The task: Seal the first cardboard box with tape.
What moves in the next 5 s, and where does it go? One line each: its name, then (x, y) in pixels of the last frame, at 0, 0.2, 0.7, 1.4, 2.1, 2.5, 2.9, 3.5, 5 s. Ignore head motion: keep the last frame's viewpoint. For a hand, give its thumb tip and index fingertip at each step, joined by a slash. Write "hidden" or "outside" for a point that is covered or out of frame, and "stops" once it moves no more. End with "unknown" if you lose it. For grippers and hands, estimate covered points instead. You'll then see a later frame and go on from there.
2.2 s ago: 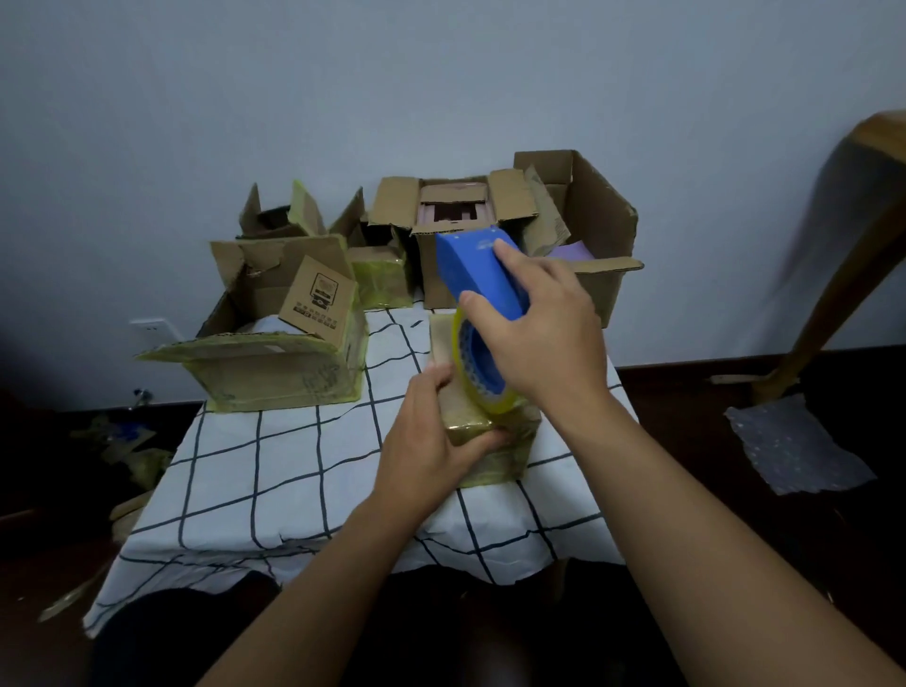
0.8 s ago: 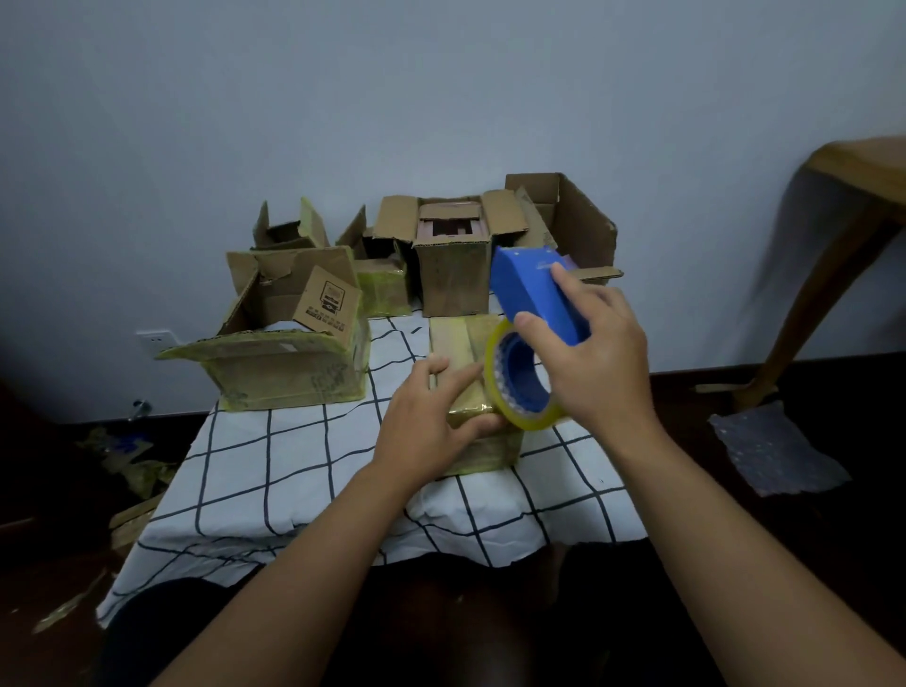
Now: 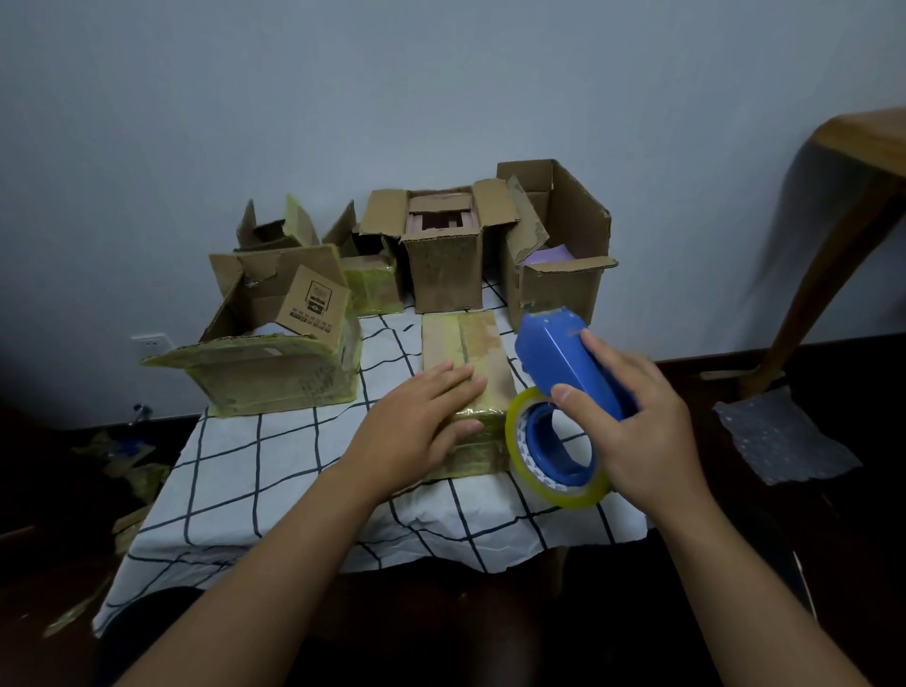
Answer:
blue tape dispenser with yellowish tape roll: (569, 399) (566, 412) (533, 428) (520, 438) (572, 414) (570, 405) (584, 411) (588, 401) (575, 413)
left hand: (475, 419)/(478, 379) (472, 416)/(477, 378) (472, 364)/(484, 374) (437, 419)/(443, 410) (453, 386)/(459, 388) (423, 379)/(428, 384) (413, 385)/(417, 392) (424, 401)/(422, 388) (438, 426)/(450, 401)
right hand: (556, 392)/(584, 330) (553, 408)/(579, 344) (536, 450)/(534, 360) (520, 469)/(500, 377) (572, 446)/(530, 358) (572, 435)/(525, 353) (585, 445)/(541, 364) (585, 419)/(534, 361) (562, 424)/(525, 374)

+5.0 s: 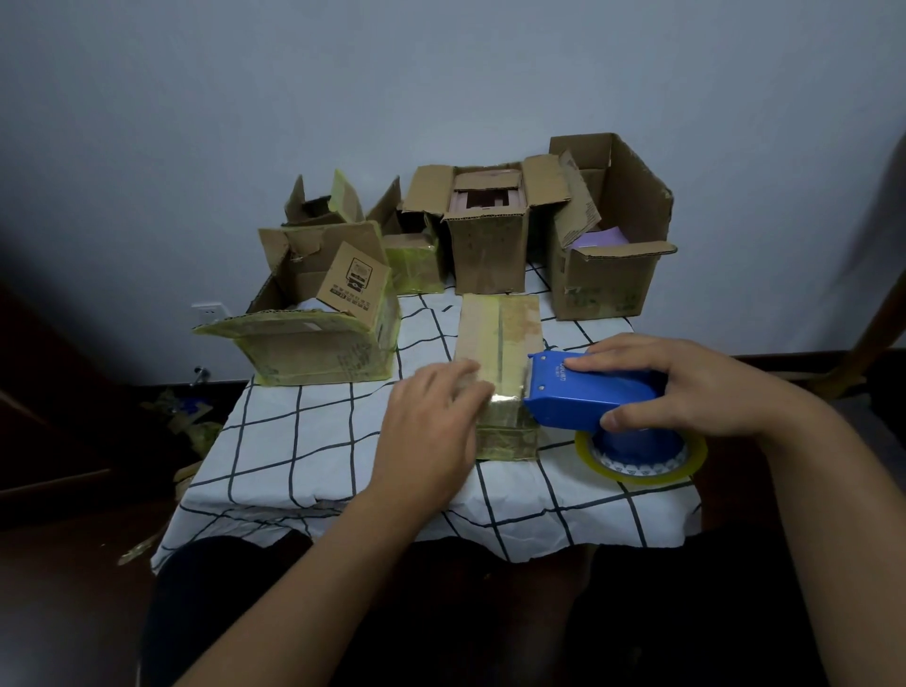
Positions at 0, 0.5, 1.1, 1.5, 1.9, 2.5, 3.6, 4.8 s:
blue tape dispenser with yellowish tape roll: (614, 411) (590, 402) (582, 414) (619, 416) (635, 428) (620, 427) (521, 284) (510, 286)
left hand: (468, 412)/(482, 387) (457, 401)/(478, 371) (497, 408)/(494, 379) (471, 406)/(490, 370) (490, 418)/(508, 377) (500, 418)/(510, 379) (505, 457)/(501, 382) (458, 411)/(434, 398)
right hand: (600, 420)/(562, 365) (578, 415)/(545, 354) (568, 427)/(546, 364) (608, 432)/(579, 370) (616, 446)/(573, 387) (571, 435)/(541, 403) (513, 270)/(533, 217) (498, 270)/(516, 216)

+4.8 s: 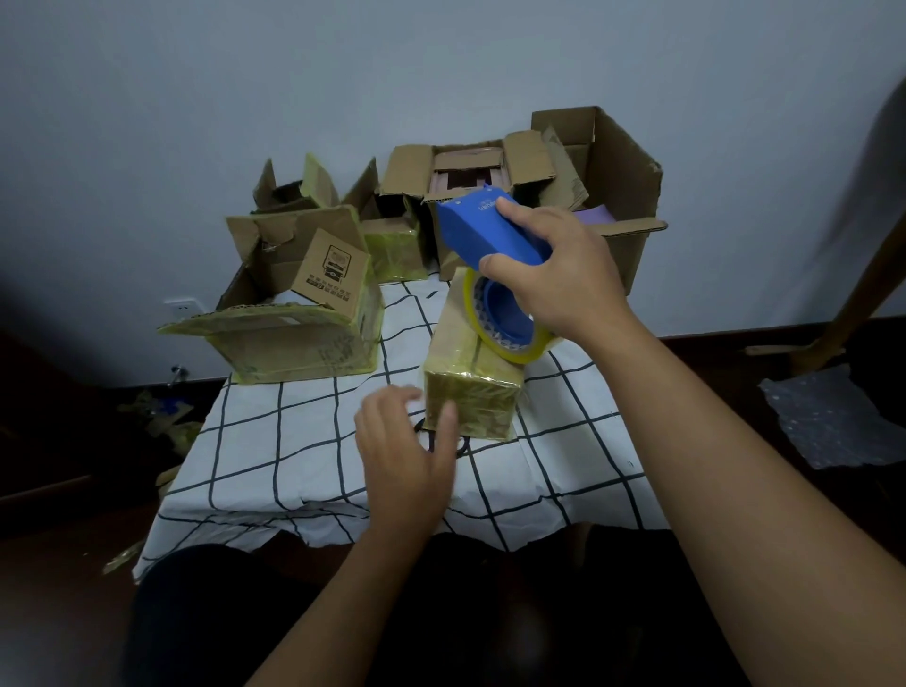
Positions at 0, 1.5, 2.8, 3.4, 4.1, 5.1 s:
left hand: (448, 403)/(423, 390) (461, 421)/(425, 366) (445, 383)/(447, 365) (473, 378)/(469, 377) (508, 391)/(484, 382) (517, 382)/(484, 382)

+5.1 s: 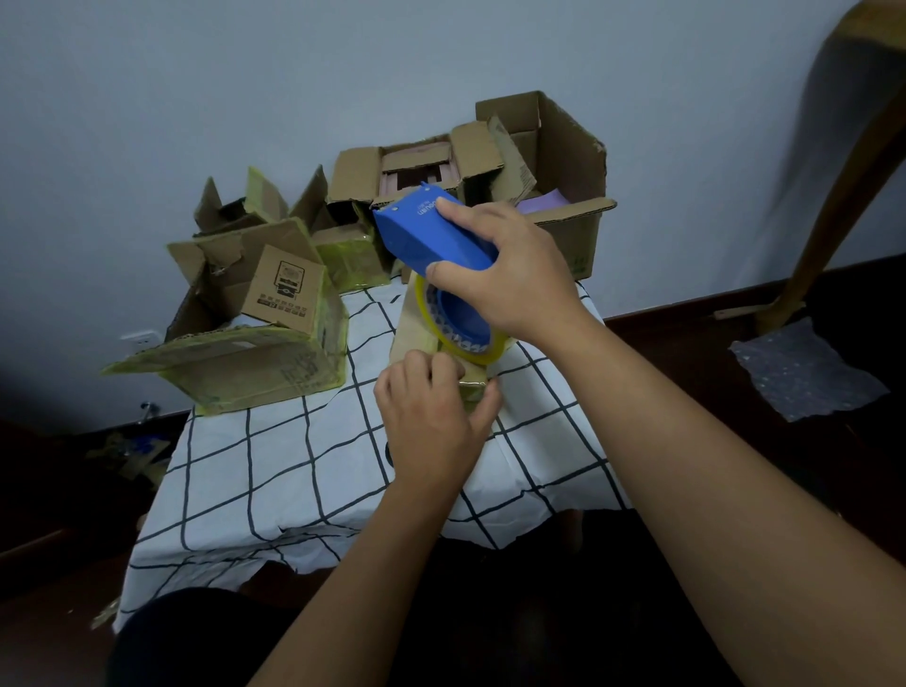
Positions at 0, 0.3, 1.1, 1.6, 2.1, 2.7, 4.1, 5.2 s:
blue tape dispenser with yellowish tape roll: (447, 266) (445, 268) (446, 268) (454, 263) (561, 236) (565, 277) (552, 361) (537, 369)
small closed cardboard box with yellow tape: (440, 357) (438, 360) (434, 359) (436, 357) (454, 346) (469, 357) (462, 356) (454, 348)
left hand: (483, 379)/(449, 383) (491, 389)/(449, 382) (448, 387)/(448, 376) (435, 386)/(429, 377) (436, 367)/(442, 320) (480, 385)/(472, 340) (424, 386)/(435, 340) (410, 365)/(425, 334)
right hand: (431, 260)/(442, 196) (430, 260)/(441, 197) (431, 262)/(442, 196) (438, 254)/(452, 191) (552, 219)/(585, 145) (553, 268)/(573, 193) (542, 358)/(534, 283) (527, 367)/(516, 290)

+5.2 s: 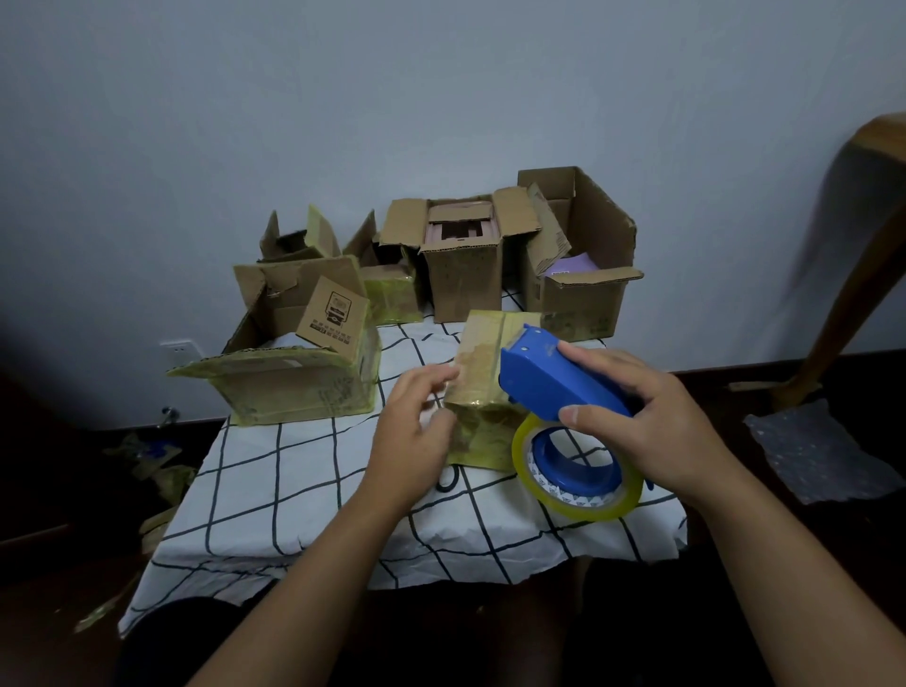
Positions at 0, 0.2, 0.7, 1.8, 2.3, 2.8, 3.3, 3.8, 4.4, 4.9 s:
blue tape dispenser with yellowish tape roll: (569, 416) (575, 417) (565, 433) (576, 411) (576, 414) (578, 413) (596, 419) (647, 426) (642, 437) (643, 435)
left hand: (448, 400)/(464, 373) (455, 389)/(498, 454) (481, 399)/(475, 413) (448, 395)/(448, 410) (455, 396)/(451, 420) (482, 439)/(484, 395) (485, 420)/(491, 398) (484, 423)/(494, 397) (512, 442)/(527, 395) (501, 437)/(522, 398)
right hand: (559, 414)/(556, 345) (559, 418)/(560, 345) (569, 442)/(546, 362) (546, 416)/(511, 366) (545, 417)/(509, 366) (548, 418)/(512, 365) (577, 428)/(543, 377) (627, 435)/(595, 383) (622, 445)/(585, 390) (622, 447)/(579, 394)

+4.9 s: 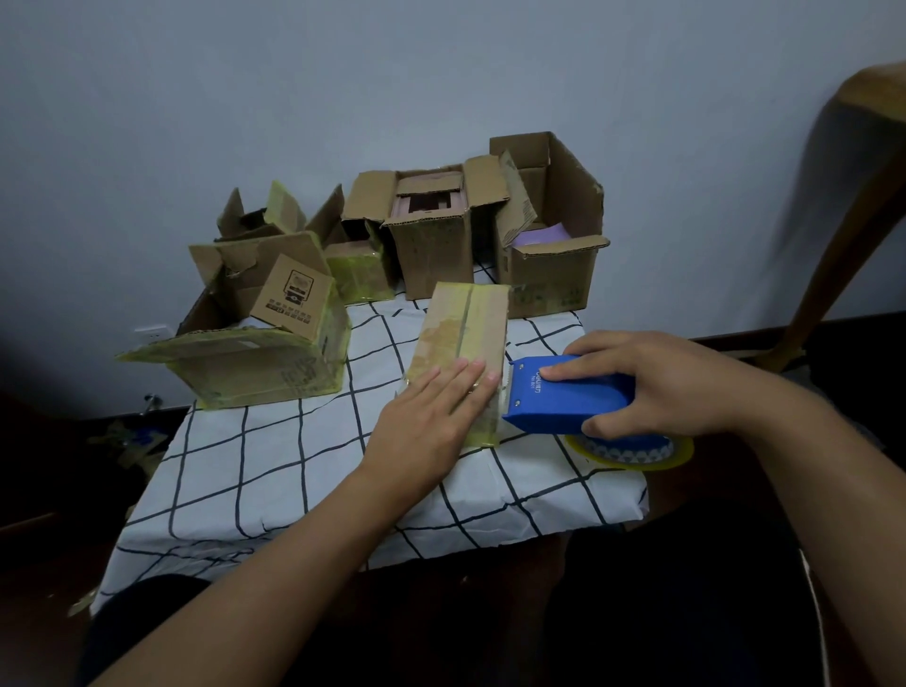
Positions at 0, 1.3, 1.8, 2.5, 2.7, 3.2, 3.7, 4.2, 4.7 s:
blue tape dispenser with yellowish tape roll: (595, 405) (613, 340) (477, 272) (471, 284) (468, 282) stops
left hand: (459, 413)/(481, 373) (482, 414)/(484, 372) (463, 450)/(476, 385) (406, 391)/(412, 403) (409, 388)/(409, 404) (400, 394)/(385, 365) (430, 425)/(405, 373) (417, 391)/(422, 368) (439, 388)/(440, 377)
right hand: (575, 419)/(532, 365) (574, 336)/(562, 277) (464, 259)/(486, 203) (457, 267)/(476, 212) (454, 267)/(473, 210) (443, 270)/(460, 212) stops

